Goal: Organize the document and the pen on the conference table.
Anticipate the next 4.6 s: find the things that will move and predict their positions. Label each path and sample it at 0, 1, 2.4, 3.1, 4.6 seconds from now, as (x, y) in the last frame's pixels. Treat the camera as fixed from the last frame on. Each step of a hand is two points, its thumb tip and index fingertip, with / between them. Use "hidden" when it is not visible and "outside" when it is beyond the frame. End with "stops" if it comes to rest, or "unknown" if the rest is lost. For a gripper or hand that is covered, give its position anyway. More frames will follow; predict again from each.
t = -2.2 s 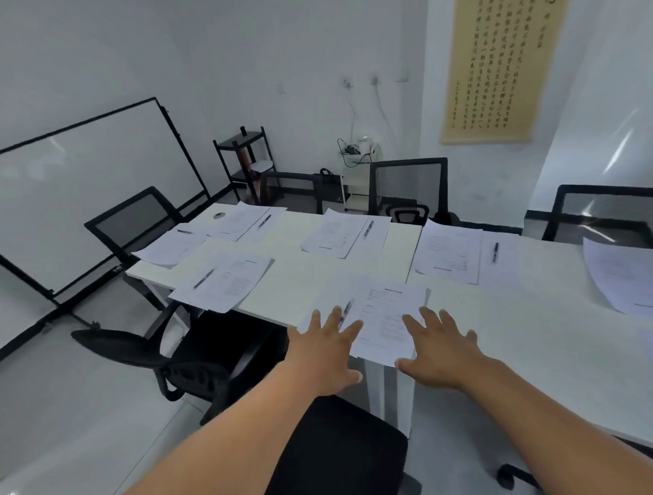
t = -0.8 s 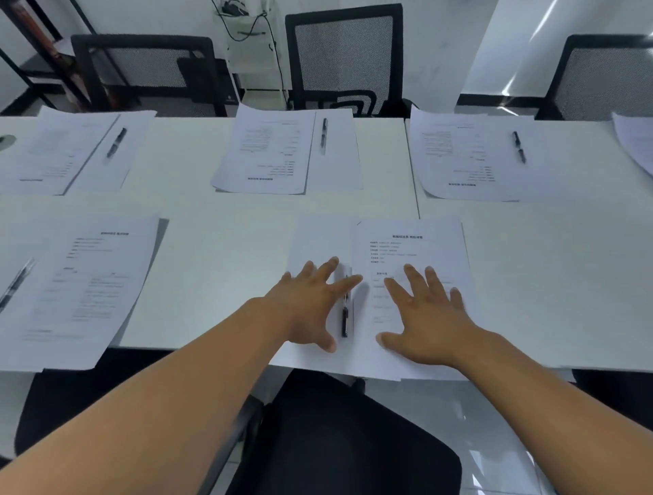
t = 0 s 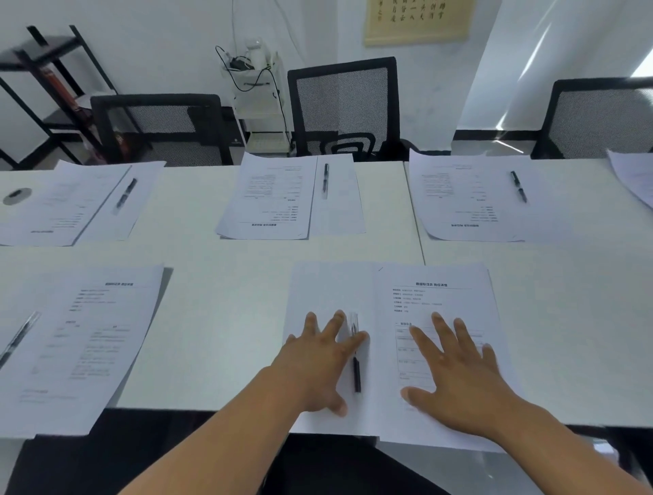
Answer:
printed white document: (441, 345) (435, 338) (432, 305) stops
left hand: (340, 407)/(364, 330) (339, 409)/(364, 331) (374, 432)/(374, 335) outside outside
right hand: (403, 387)/(415, 322) (403, 378)/(414, 315) (430, 412)/(430, 326) outside outside

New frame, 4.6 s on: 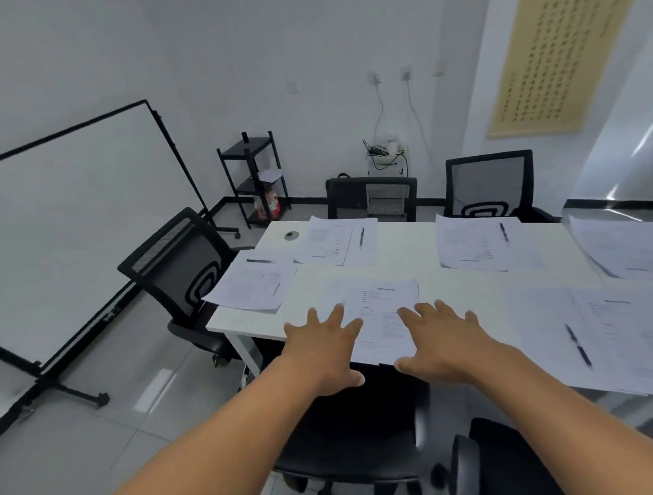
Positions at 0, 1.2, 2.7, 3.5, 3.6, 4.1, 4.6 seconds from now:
left hand: (362, 378)/(359, 316) (328, 322)/(343, 292) (327, 328)/(349, 303) (329, 329)/(348, 303) (329, 329)/(348, 303) (328, 328)/(347, 304) (337, 327)/(349, 296)
right hand: (397, 358)/(400, 306) (363, 307)/(374, 288) (384, 343)/(386, 309) (383, 343)/(385, 309) (383, 343)/(385, 309) (383, 342)/(385, 308) (378, 330)/(382, 299)

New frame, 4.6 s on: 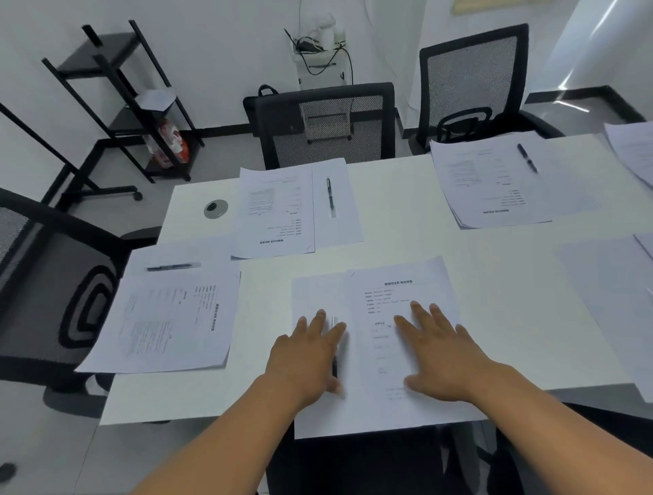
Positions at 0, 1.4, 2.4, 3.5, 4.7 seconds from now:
left hand: (339, 381)/(343, 317) (67, 433)/(27, 313) outside outside outside
right hand: (409, 375)/(398, 311) (143, 397)/(131, 246) outside outside outside

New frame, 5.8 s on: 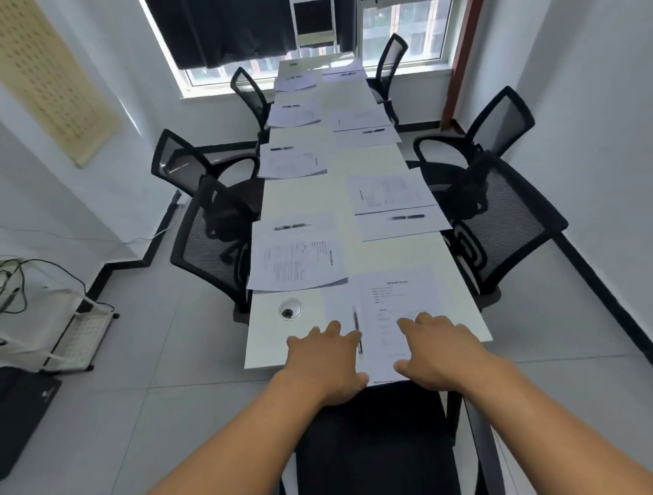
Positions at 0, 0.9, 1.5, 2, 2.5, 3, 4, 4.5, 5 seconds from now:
printed white document: (401, 318) (404, 318) (414, 321) (427, 318) (425, 317) (425, 317) (408, 306) stops
left hand: (365, 373)/(358, 330) (358, 355)/(362, 302) (358, 349)/(365, 304) (361, 348)/(369, 304) (360, 347)/(369, 303) (356, 347)/(368, 303) (357, 316)/(351, 282) (309, 304)/(306, 258) (45, 345)/(48, 267)
right hand: (396, 358)/(401, 326) (393, 345)/(383, 295) (403, 349)/(388, 303) (413, 343)/(401, 300) (409, 342)/(398, 300) (409, 343)/(399, 300) (394, 311)/(388, 272) (341, 301)/(338, 255) (66, 343)/(83, 281)

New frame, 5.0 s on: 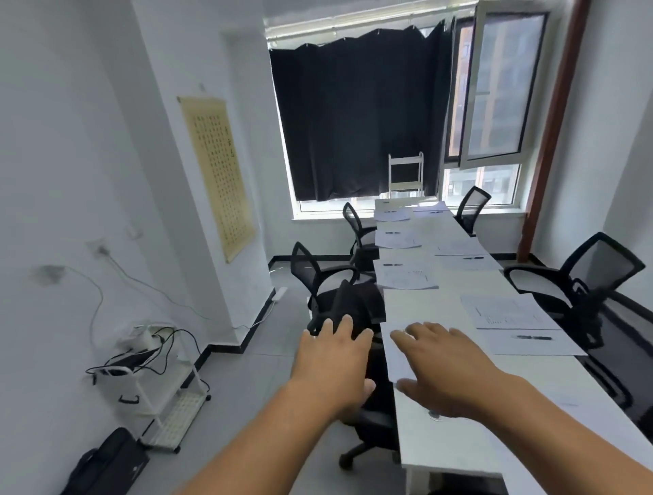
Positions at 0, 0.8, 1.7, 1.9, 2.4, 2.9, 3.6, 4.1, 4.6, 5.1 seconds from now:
printed white document: (403, 367) (403, 367) (403, 367) (403, 367) (403, 367) (403, 367) (403, 367) (425, 370) (424, 372) (423, 367)
left hand: (370, 377)/(368, 325) (291, 325)/(291, 298) (306, 246)/(316, 228) (309, 239)/(322, 223) (351, 253)/(369, 241) (384, 268)/(408, 262) (398, 306)/(419, 312) (395, 332)/(433, 334) (398, 332)/(432, 333) (396, 327)/(430, 328)
right hand: (393, 377)/(391, 338) (311, 321)/(322, 298) (318, 247)/(334, 237) (317, 242)/(334, 234) (357, 260)/(380, 255) (399, 278)/(422, 280) (409, 317)/(426, 328) (406, 344)/(439, 345) (398, 347)/(432, 345) (396, 346)/(430, 342)

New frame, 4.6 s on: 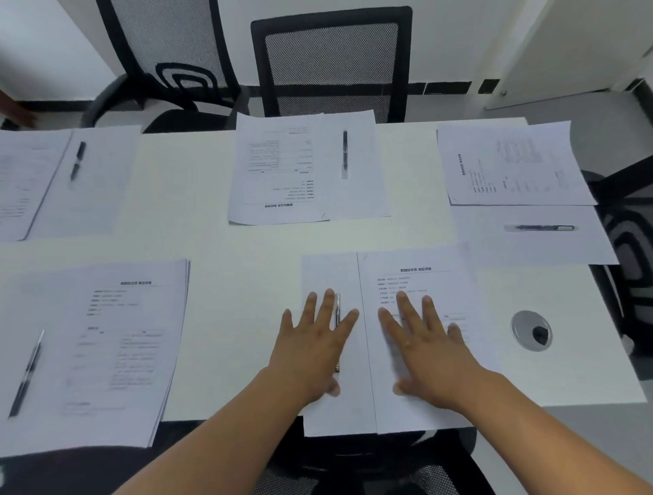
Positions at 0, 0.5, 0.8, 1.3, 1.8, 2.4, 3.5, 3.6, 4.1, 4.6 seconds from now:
left hand: (333, 381)/(353, 304) (317, 384)/(338, 306) (318, 385)/(339, 305) (325, 385)/(339, 304) (327, 387)/(339, 305) (334, 387)/(341, 298) (330, 483)/(305, 343) outside/(265, 411) unknown
right hand: (398, 386)/(384, 309) (391, 390)/(377, 312) (392, 389)/(378, 312) (394, 389)/(378, 310) (392, 389)/(377, 310) (387, 367)/(384, 300) (399, 488)/(388, 331) outside/(356, 398) unknown

